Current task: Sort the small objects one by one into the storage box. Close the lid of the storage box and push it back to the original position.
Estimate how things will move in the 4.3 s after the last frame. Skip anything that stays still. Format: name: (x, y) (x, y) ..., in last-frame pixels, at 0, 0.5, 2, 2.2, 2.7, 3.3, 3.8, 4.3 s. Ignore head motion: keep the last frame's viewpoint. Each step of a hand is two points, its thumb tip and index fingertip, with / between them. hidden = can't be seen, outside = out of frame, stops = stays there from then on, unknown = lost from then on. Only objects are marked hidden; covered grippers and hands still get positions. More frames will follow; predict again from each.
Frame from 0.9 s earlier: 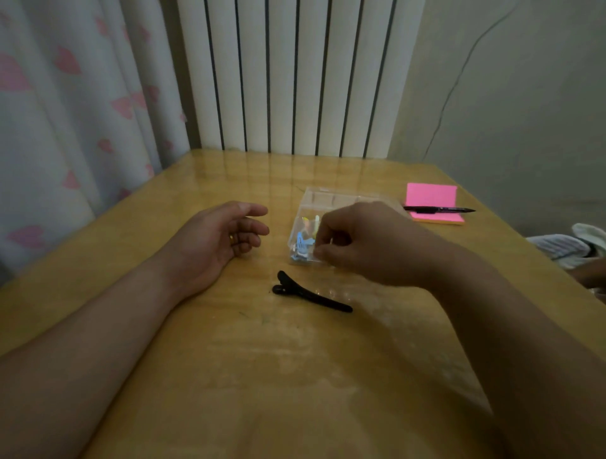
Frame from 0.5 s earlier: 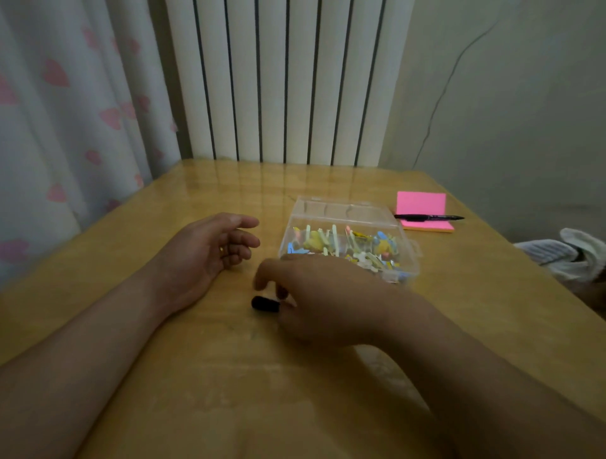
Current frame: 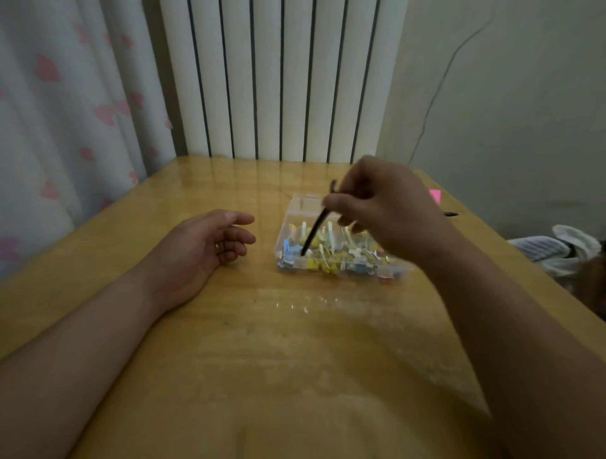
black hair clip: (321, 219) (346, 231) (359, 248) stops
clear plastic storage box with hinged lid: (341, 244) (341, 244) (341, 244) (373, 228) (387, 225) (370, 238) (153, 194) (137, 178)
left hand: (233, 216)/(252, 222) (234, 216)/(251, 222) (267, 199)/(269, 206) (287, 202)/(291, 216) (276, 211)/(287, 202) (315, 232)/(302, 220) (210, 233)/(194, 195) (190, 215)/(168, 177)
right hand: (329, 202)/(342, 197) (356, 217)/(374, 223) (392, 212)/(390, 209) (391, 216)/(390, 209) (408, 199)/(393, 198) (382, 269)/(386, 233) (249, 233)/(264, 201) (226, 214)/(246, 183)

